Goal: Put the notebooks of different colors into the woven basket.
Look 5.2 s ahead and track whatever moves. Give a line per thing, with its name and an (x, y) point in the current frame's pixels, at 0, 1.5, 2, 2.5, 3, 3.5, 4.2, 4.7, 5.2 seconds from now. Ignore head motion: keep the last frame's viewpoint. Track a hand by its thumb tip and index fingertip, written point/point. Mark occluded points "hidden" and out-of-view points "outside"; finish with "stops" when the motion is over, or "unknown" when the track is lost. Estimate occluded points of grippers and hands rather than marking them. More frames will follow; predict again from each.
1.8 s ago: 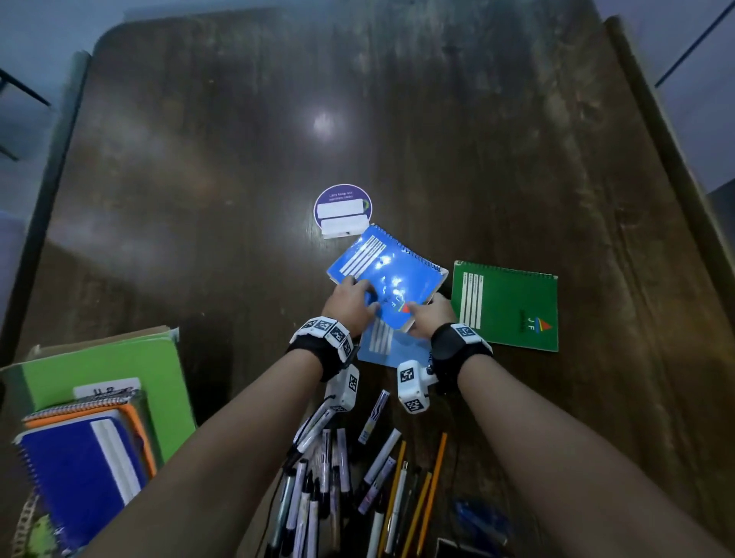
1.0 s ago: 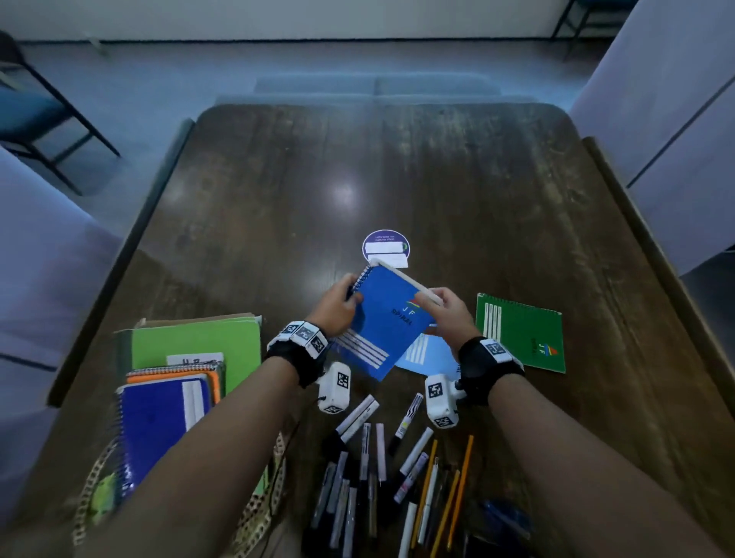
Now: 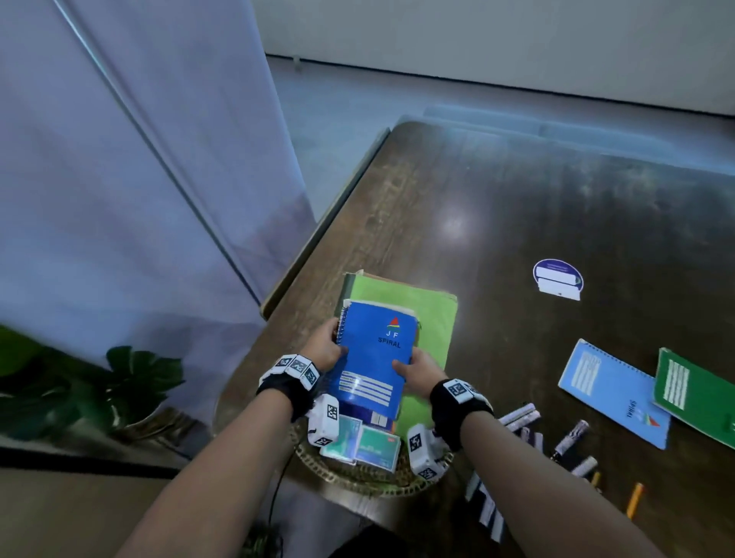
light blue spiral notebook: (616, 392) (616, 392) (616, 392) (618, 388) (607, 384) (604, 347) (505, 316) (390, 348) (371, 370)
left hand: (347, 350)/(351, 330) (412, 347)/(400, 349) (565, 362)/(554, 360) (630, 379)/(615, 357) (590, 373)/(585, 337) (583, 338)/(584, 331) (473, 323)/(482, 306) (363, 342)/(355, 336) (340, 364)/(325, 354)
right hand: (392, 364)/(387, 362) (431, 354)/(436, 358) (610, 398)/(610, 401) (653, 416)/(655, 408) (630, 402)/(632, 394) (626, 382)/(642, 377) (533, 331)/(526, 316) (410, 360)/(405, 348) (392, 380)/(398, 382)

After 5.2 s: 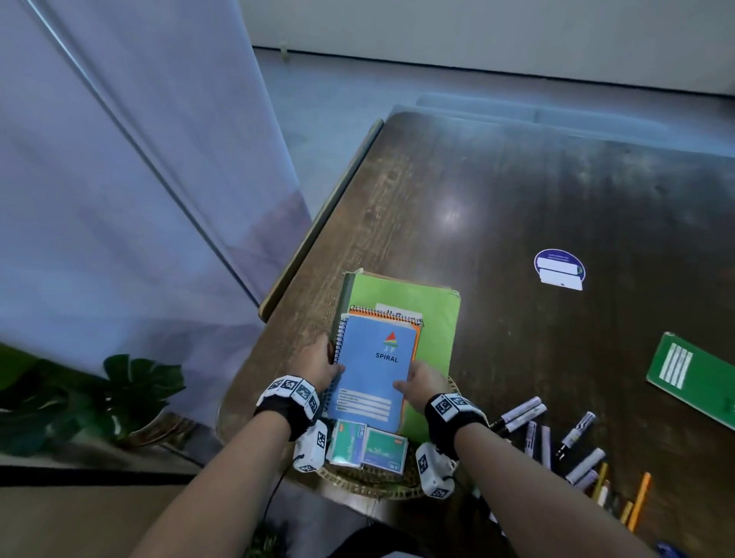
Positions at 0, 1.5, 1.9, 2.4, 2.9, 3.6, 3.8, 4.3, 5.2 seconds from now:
dark green spiral notebook: (696, 380) (696, 380) (708, 385) (698, 387) (678, 379) (523, 318) (454, 322) (372, 365) (378, 374)
left hand: (343, 366)/(328, 356) (662, 370)/(651, 363) (686, 361)/(679, 345) (673, 356)/(671, 340) (654, 364)/(660, 355) (501, 316)/(497, 309) (427, 323)/(422, 307) (343, 366)/(336, 353) (360, 350)/(333, 325)
right hand: (397, 380)/(403, 382) (689, 395)/(689, 387) (682, 396)/(684, 374) (683, 396)/(681, 388) (694, 400)/(717, 398) (554, 335)/(554, 319) (485, 335)/(483, 321) (397, 374)/(393, 360) (403, 361)/(447, 347)

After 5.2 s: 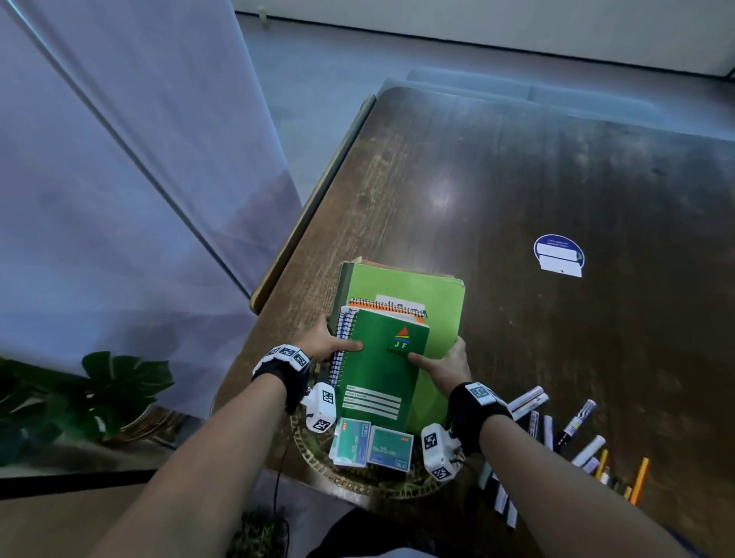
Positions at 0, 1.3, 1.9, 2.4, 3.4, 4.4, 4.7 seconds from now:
large lime green H.R book: (404, 308) (412, 293) stops
left hand: (363, 345)/(332, 318) (360, 355)/(345, 343) (344, 358)/(336, 365) (362, 373)/(332, 352) (368, 413)/(339, 436) (370, 398)/(341, 414) (366, 359)/(353, 354)
right hand: (407, 355)/(451, 339) (416, 369)/(433, 354) (406, 381)/(426, 335) (398, 388)/(422, 337) (374, 408)/(390, 435) (387, 406)/(396, 434) (416, 395)/(427, 394)

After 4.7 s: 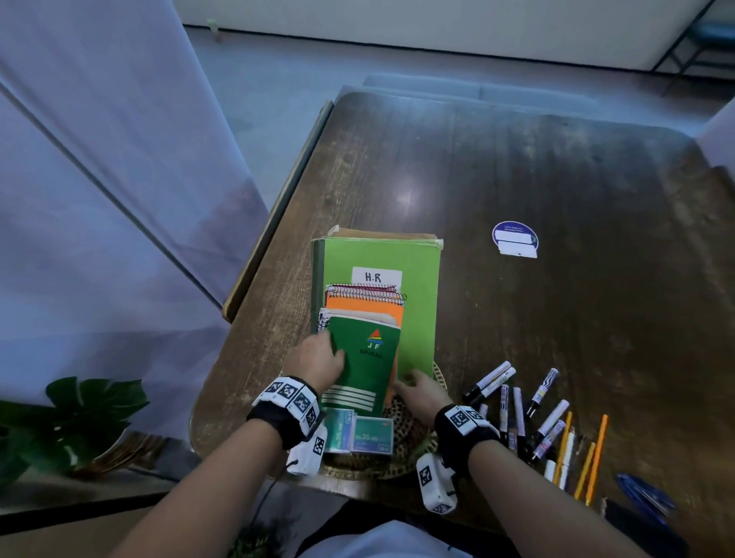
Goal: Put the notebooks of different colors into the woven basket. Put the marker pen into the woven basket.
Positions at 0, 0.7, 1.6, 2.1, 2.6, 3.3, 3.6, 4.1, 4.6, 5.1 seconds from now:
white marker with black cap and printed label: (542, 391) (542, 391) (551, 382) (491, 359) (410, 371) (405, 366) hidden hidden hidden hidden
white marker with black cap: (494, 385) (494, 385) (494, 385) (494, 385) (494, 385) (494, 385) (481, 368) (427, 362) (405, 368) hidden
white marker with black cap: (488, 380) (488, 380) (488, 380) (488, 380) (488, 380) (488, 380) (488, 380) (488, 380) (464, 351) (456, 347)
left hand: (342, 351)/(328, 348) (389, 351)/(376, 361) (510, 371)/(506, 379) (493, 367)/(489, 357) (412, 379)/(409, 375) (402, 377)/(401, 382) (429, 372)/(426, 378) (440, 363)/(431, 362) (422, 376)/(404, 387) (415, 376)/(404, 387)
right hand: (392, 380)/(403, 379) (433, 364)/(433, 376) (546, 386)/(547, 393) (488, 359)/(494, 360) (482, 379)/(485, 390) (480, 392)/(486, 397) (478, 386)/(480, 393) (440, 380)/(444, 387) (461, 364)/(462, 377) (448, 370)/(454, 372)

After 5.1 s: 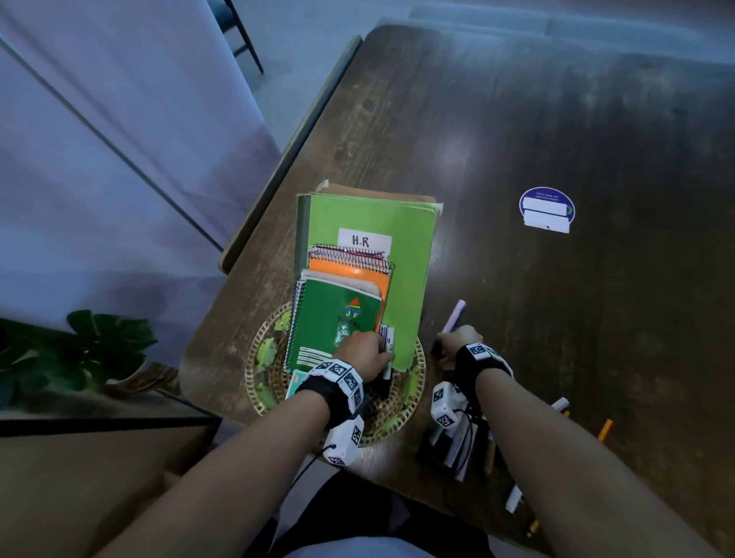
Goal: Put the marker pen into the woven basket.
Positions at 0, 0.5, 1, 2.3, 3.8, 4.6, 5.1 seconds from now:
white marker with black cap: (449, 326) (426, 327) (392, 347) hidden hidden hidden hidden
gray marker with black cap: (437, 426) (437, 426) (437, 426) hidden (453, 350) (399, 375) (399, 375)
left hand: (393, 352)/(380, 361) (423, 334)/(418, 331) (403, 362)/(390, 350) (428, 352)/(416, 346) (431, 350)/(425, 347) (382, 359)/(372, 362) (436, 353)/(425, 361)
right hand: (434, 349)/(442, 351) (417, 348)/(423, 352) (478, 389)/(478, 395) (417, 325)/(426, 333) (453, 344)/(457, 350) (416, 359)/(415, 365) (497, 391)/(505, 385)

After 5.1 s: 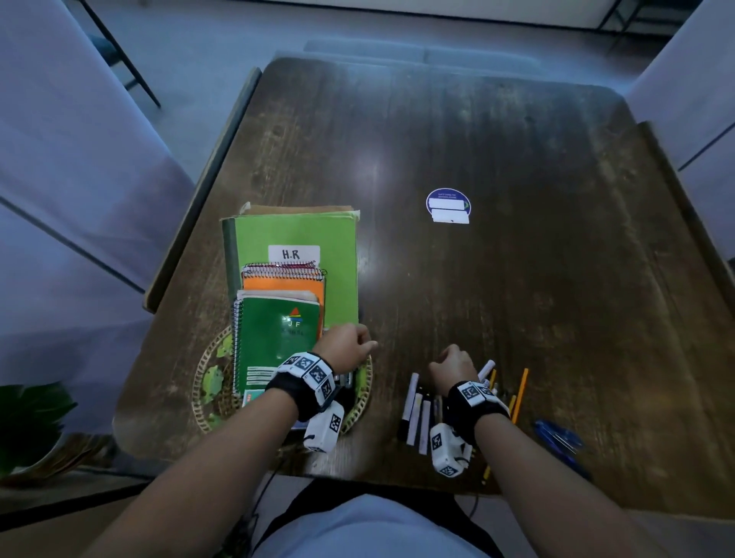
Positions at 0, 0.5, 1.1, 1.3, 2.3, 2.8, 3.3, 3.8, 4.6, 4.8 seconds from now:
pale lilac marker with black cap: (446, 365) (446, 366) (403, 342) (374, 340) (333, 378) hidden hidden hidden hidden hidden
slim brown marker: hidden (437, 421) hidden hidden hidden (403, 371) (342, 368) hidden hidden hidden
slim white marker with black cap: (425, 423) (425, 423) (425, 423) (425, 423) (425, 423) (425, 423) (425, 423) (425, 423) (369, 374) (350, 368)
left hand: (377, 341)/(369, 351) (384, 347)/(378, 357) (403, 346)/(401, 333) (372, 349)/(369, 338) (330, 371)/(329, 367) (380, 377)/(381, 362) (352, 375)/(339, 373) (353, 390)/(335, 390) (379, 364)/(372, 366) (360, 362)/(345, 370)
right hand: (435, 364)/(441, 358) (445, 373)/(450, 376) (409, 334)/(392, 333) (403, 342)/(392, 341) (438, 407)/(446, 418) (399, 368)/(405, 370) (388, 363)/(384, 364) (428, 412)/(435, 425) (369, 376)/(375, 379) (359, 373)/(360, 371)

